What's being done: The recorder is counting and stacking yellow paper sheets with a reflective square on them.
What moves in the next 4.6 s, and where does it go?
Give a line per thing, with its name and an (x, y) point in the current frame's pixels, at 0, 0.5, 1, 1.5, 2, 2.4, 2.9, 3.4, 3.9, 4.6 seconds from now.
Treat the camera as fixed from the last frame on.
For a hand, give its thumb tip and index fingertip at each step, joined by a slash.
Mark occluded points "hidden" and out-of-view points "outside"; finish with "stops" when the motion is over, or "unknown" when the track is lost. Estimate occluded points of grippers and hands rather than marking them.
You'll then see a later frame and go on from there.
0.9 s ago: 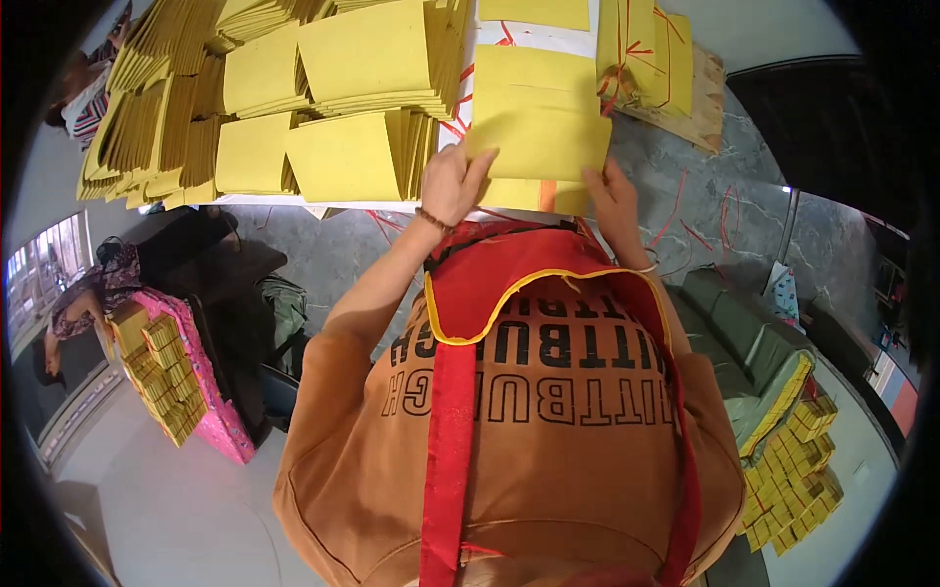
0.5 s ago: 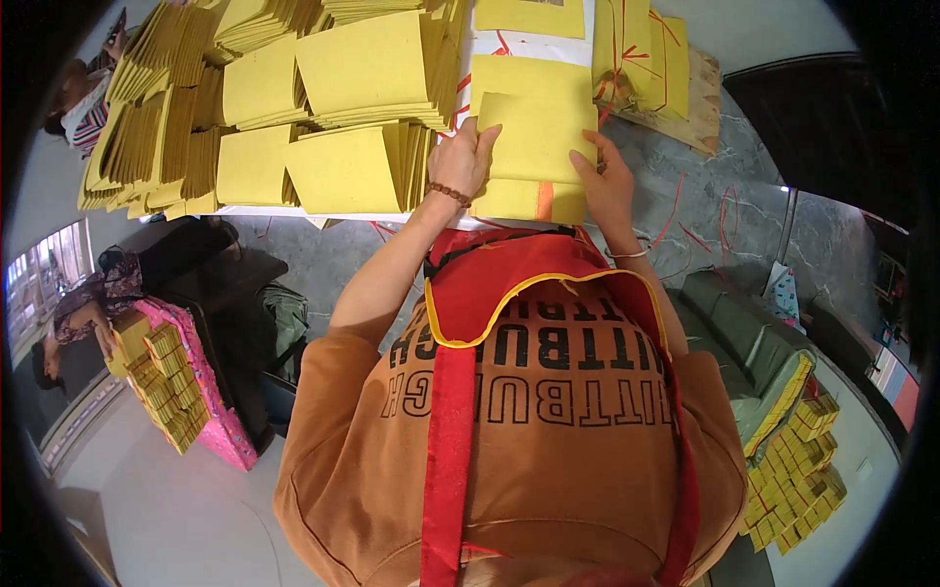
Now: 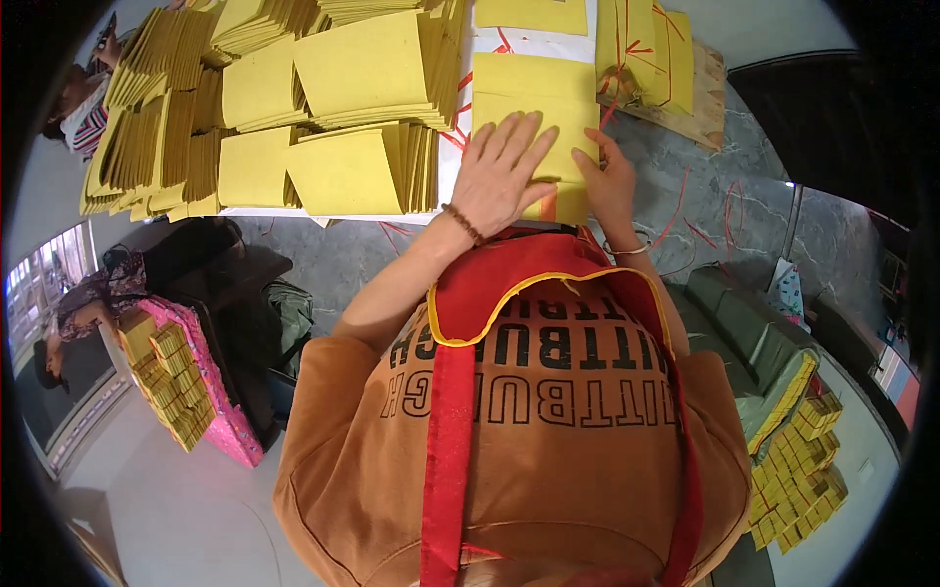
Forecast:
folded yellow paper sheet: (538, 139) (536, 138) (503, 159) (373, 164) hidden hidden hidden hidden hidden hidden
stack of folded yellow papers: (357, 170) (357, 170) (357, 170) (357, 170) (368, 171) (375, 178) (376, 210) (376, 200) (367, 188) (364, 186)
left hand: (543, 181)/(539, 129) (537, 180)/(548, 136) (444, 185)/(456, 137) (372, 197)/(380, 164) (348, 191)/(323, 193) (361, 196)/(352, 197) (372, 229)/(370, 213) (397, 231)/(349, 187) (369, 247)/(310, 199) (400, 206)/(347, 177)
right hand: (576, 154)/(585, 135) (554, 166)/(562, 132) (602, 141)/(600, 120) (421, 179)/(434, 153) (407, 187)/(433, 133) (409, 186)/(427, 130) (416, 202)/(429, 149) (430, 209)/(420, 116) (448, 196)/(433, 152) (430, 201)/(410, 105)

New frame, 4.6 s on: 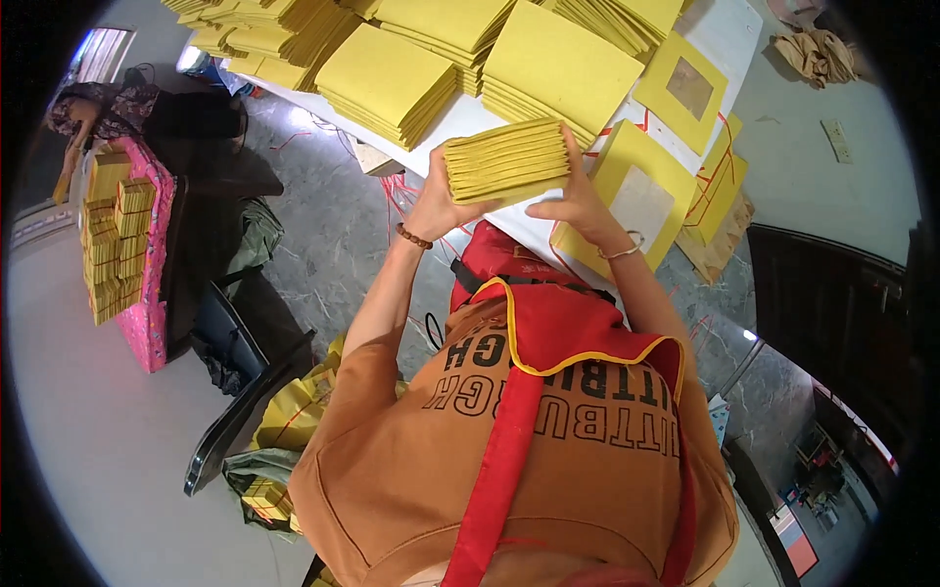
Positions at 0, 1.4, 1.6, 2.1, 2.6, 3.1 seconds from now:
stack of folded yellow papers: (507, 163) (499, 241) (489, 269) (521, 256) (501, 191) (506, 156)
left hand: (495, 198)/(460, 142) (507, 221)/(452, 155) (509, 206)/(464, 133) (468, 185)/(433, 156) (463, 179)/(472, 167) (483, 160)/(453, 154)
right hand: (531, 211)/(560, 121) (545, 192)/(531, 161) (534, 198)/(513, 173) (512, 207)/(504, 169) (573, 159)/(542, 160) (510, 181)/(534, 155)

